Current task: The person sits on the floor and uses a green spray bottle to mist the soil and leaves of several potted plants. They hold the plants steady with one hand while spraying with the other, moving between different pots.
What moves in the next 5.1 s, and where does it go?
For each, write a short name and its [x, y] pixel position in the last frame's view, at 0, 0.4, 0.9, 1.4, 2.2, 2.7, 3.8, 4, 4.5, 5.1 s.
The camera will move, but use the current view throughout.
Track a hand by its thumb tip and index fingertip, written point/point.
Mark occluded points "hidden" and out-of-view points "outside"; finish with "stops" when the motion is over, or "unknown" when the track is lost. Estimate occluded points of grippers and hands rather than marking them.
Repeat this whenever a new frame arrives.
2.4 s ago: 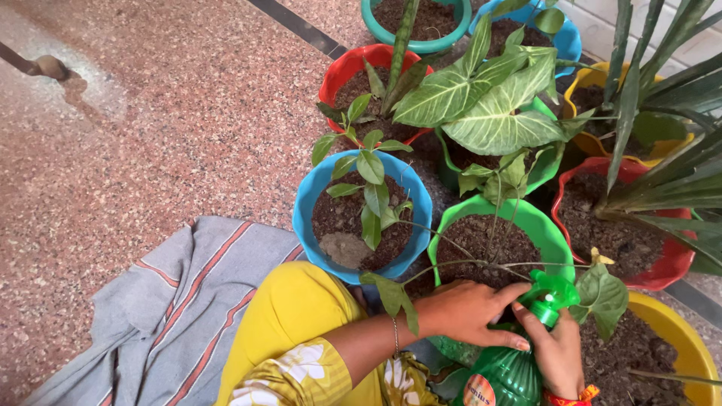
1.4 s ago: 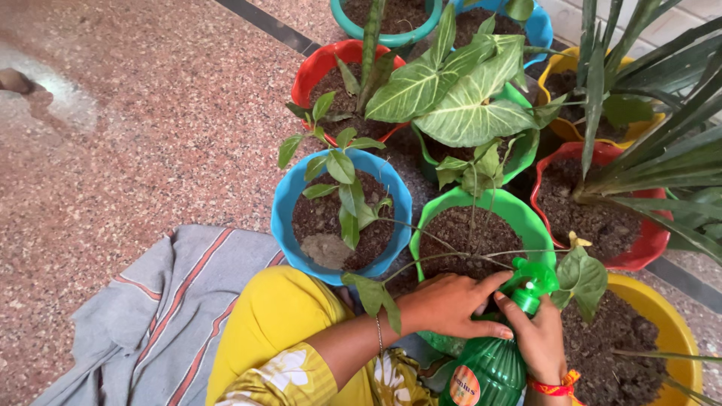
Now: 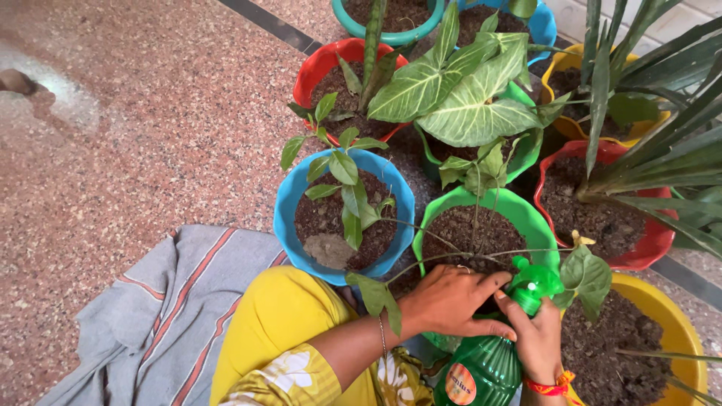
left hand: [510, 337]/[508, 271] [508, 337]/[503, 268] [508, 334]/[505, 263] [507, 334]/[503, 265] [505, 333]/[503, 262] [506, 334]/[502, 263] [506, 332]/[485, 286] [507, 333]/[482, 288] [506, 333]/[483, 286] [508, 338]/[488, 292]

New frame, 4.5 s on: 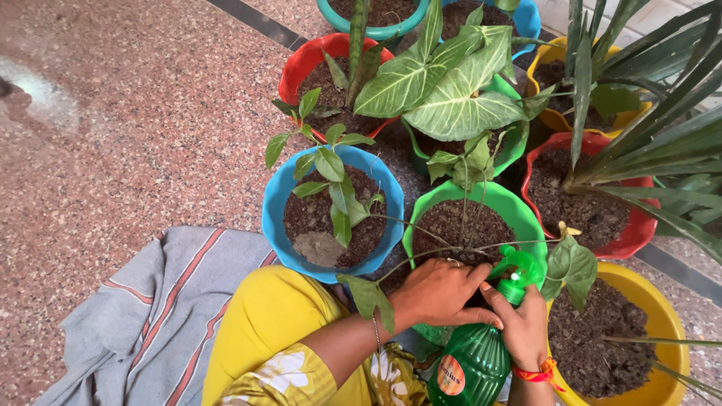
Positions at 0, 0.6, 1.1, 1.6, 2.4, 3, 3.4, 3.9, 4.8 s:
green spray bottle: [484, 339] [485, 342] [497, 344] [492, 339] [513, 351] [502, 342] [496, 347] [495, 339] [493, 336]
left hand: [499, 324]/[475, 279] [500, 329]/[480, 284] [498, 300]/[475, 274] [493, 296]/[473, 274] [491, 301]/[473, 282] [493, 305]/[476, 284] [493, 304]/[484, 283] [493, 304]/[483, 280] [496, 314]/[485, 295]
right hand: [488, 288]/[495, 275] [491, 291]/[499, 271] [505, 295]/[503, 277] [502, 292]/[510, 273] [533, 299]/[537, 261] [512, 293]/[517, 273] [498, 298]/[499, 264] [503, 290]/[503, 267] [501, 289]/[508, 261]

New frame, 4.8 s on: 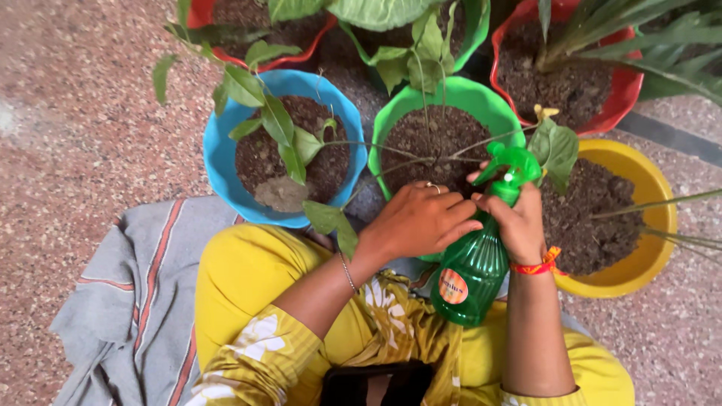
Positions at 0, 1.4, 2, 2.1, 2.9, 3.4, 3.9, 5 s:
green spray bottle: [481, 248] [478, 240] [477, 243] [480, 240] [469, 243] [488, 256] [555, 282] [528, 289]
left hand: [478, 228]/[464, 211] outside/[422, 334] [494, 212]/[475, 192] [497, 194]/[475, 158] [496, 235]/[466, 145] [497, 231]/[482, 162] [490, 240]/[485, 185] [466, 218]/[483, 174]
right hand: [482, 199]/[485, 168] [478, 196]/[484, 162] [491, 188]/[490, 155] [493, 185]/[496, 151] [473, 196]/[481, 162] [497, 191]/[496, 173] [590, 204]/[554, 183] [553, 194]/[508, 201]

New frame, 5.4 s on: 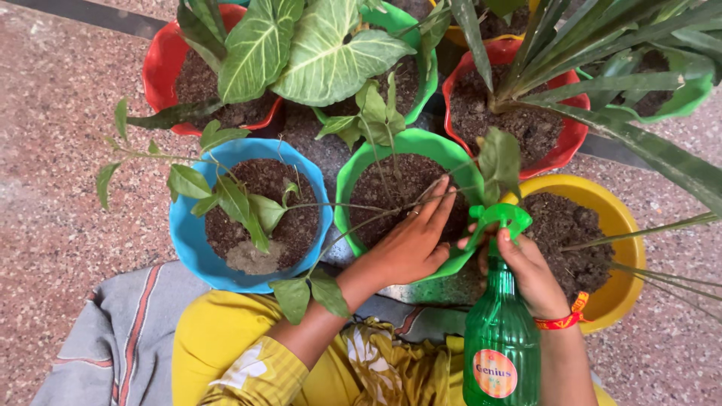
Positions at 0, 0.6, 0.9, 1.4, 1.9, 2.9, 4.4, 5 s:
green spray bottle: [501, 321] [501, 320] [499, 321] [498, 320] [500, 315] [500, 320] [478, 334] [479, 332]
left hand: [445, 246]/[448, 187] [445, 256]/[435, 175] [450, 263]/[432, 181] [453, 256]/[435, 183] [438, 268]/[423, 254] [387, 245]/[350, 194] [387, 220]/[380, 214] [384, 217]/[381, 204]
right hand: [504, 229]/[472, 227] [495, 233]/[471, 233] [492, 235]/[469, 229] [496, 230]/[471, 228] [514, 217]/[480, 219] [511, 222]/[478, 222] [453, 250]/[428, 245] [452, 250]/[428, 245]

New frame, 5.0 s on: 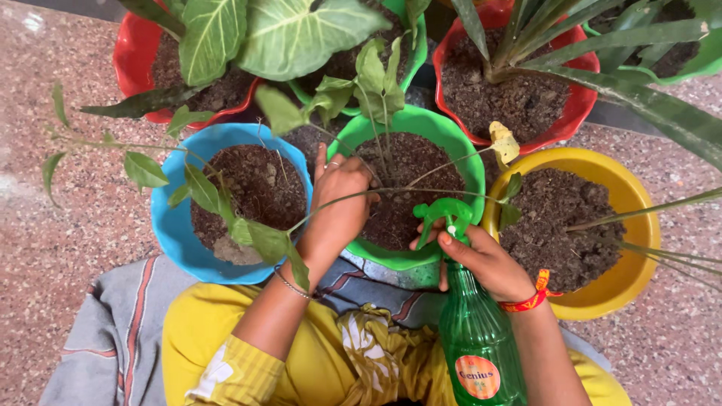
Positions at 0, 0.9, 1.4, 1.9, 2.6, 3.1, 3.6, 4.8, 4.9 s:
left hand: [377, 201]/[373, 187] [386, 208]/[367, 181] [395, 209]/[367, 180] [398, 203]/[367, 177] [371, 209]/[364, 177] [359, 202]/[384, 178] [380, 215]/[386, 184] [397, 230]/[394, 175] [397, 230]/[394, 176]

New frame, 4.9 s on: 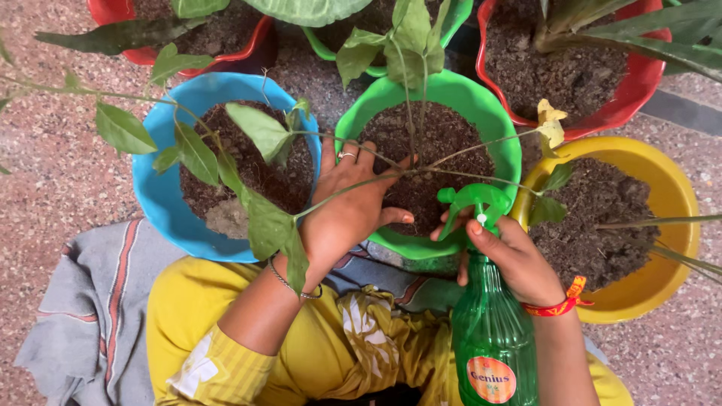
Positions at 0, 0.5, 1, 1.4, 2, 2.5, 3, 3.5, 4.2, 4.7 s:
green spray bottle: [491, 314] [492, 311] [491, 305] [487, 304] [490, 305] [488, 303] [486, 303] [486, 302] [484, 301] [475, 299]
left hand: [409, 219]/[410, 156] [407, 224]/[407, 156] [407, 239]/[399, 179] [411, 237]/[404, 179] [420, 233]/[416, 174] [418, 235]/[418, 172] [423, 233]/[427, 172] [419, 238]/[418, 180] [413, 247]/[409, 191] [374, 195]/[369, 180]

